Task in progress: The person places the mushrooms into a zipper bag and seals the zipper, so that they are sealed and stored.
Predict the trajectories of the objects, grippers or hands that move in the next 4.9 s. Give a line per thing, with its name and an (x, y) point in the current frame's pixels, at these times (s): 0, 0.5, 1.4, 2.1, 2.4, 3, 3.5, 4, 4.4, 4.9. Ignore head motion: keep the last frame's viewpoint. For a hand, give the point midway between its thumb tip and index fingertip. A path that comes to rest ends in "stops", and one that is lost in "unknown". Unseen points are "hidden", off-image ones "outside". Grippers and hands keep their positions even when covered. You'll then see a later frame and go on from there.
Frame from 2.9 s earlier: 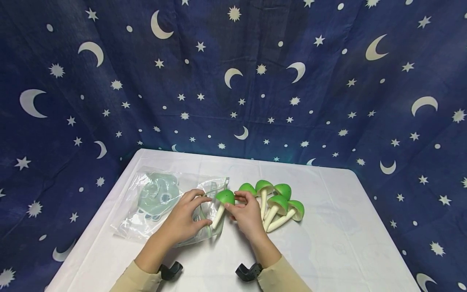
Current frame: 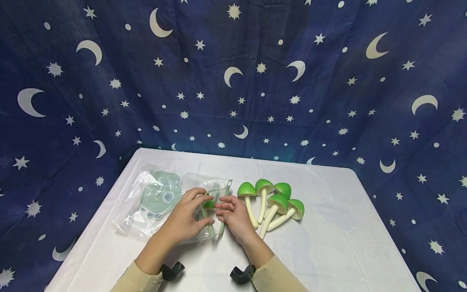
right hand: (222, 208) (219, 209) (223, 206) (236, 203) (243, 202) (260, 202) (274, 201) (285, 200) stops

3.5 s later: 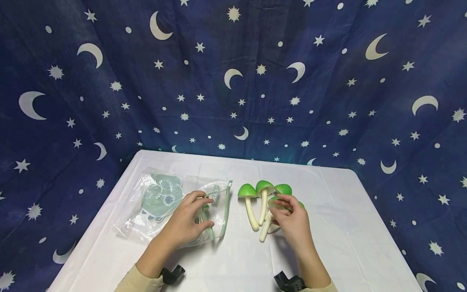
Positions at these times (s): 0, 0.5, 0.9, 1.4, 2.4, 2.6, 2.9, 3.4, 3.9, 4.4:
right hand: (275, 202) (286, 201) (288, 200) (286, 200) (285, 201) (285, 201) (285, 201) (282, 200) (277, 203) (276, 202)

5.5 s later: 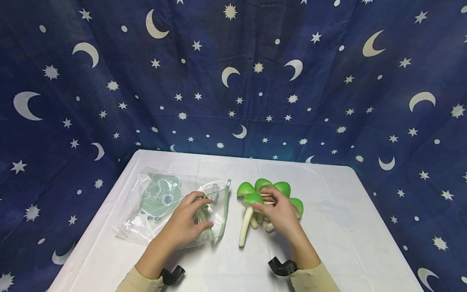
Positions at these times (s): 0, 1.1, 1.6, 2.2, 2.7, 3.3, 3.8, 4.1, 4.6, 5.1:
green-capped toy mushroom: (249, 213) (231, 205) (223, 207) (223, 207) (219, 208) (217, 209) (216, 209) (213, 208) (211, 206) (210, 210)
right hand: (259, 199) (244, 195) (235, 199) (235, 199) (228, 200) (226, 204) (226, 205) (225, 206) stops

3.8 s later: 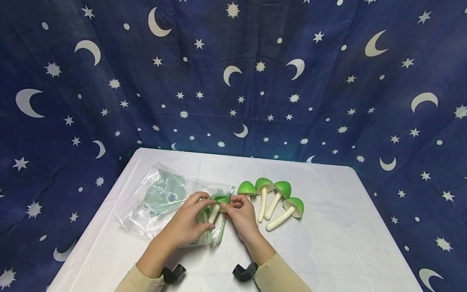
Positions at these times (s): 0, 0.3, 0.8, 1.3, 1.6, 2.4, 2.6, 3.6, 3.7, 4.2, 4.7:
right hand: (226, 203) (226, 205) (224, 209) (226, 208) (225, 210) (222, 211) (223, 210) (236, 207) (238, 207) (247, 208) (261, 206)

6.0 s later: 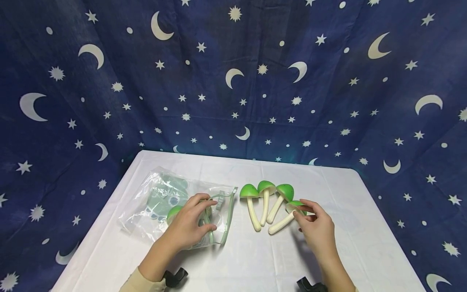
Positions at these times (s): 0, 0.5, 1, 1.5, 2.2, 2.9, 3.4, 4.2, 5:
green-capped toy mushroom: (290, 216) (290, 216) (290, 216) (290, 215) (289, 216) (288, 217) (278, 216) (260, 213) (243, 212)
right hand: (299, 207) (305, 205) (308, 205) (305, 205) (303, 206) (300, 206) (290, 204) (272, 199) (254, 199)

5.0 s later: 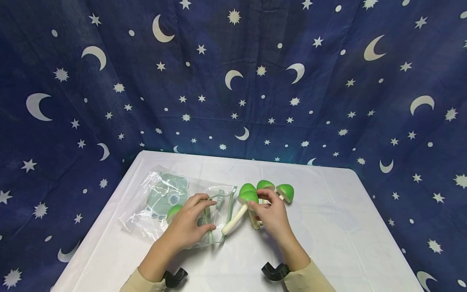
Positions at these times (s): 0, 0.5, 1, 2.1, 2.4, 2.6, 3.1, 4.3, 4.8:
green-capped toy mushroom: (242, 209) (234, 210) (230, 212) (221, 211) (218, 211) (218, 212) (217, 211) (211, 210) (208, 212)
right hand: (253, 198) (246, 199) (240, 202) (229, 204) (224, 207) (224, 208) (225, 209) (224, 213) (222, 212)

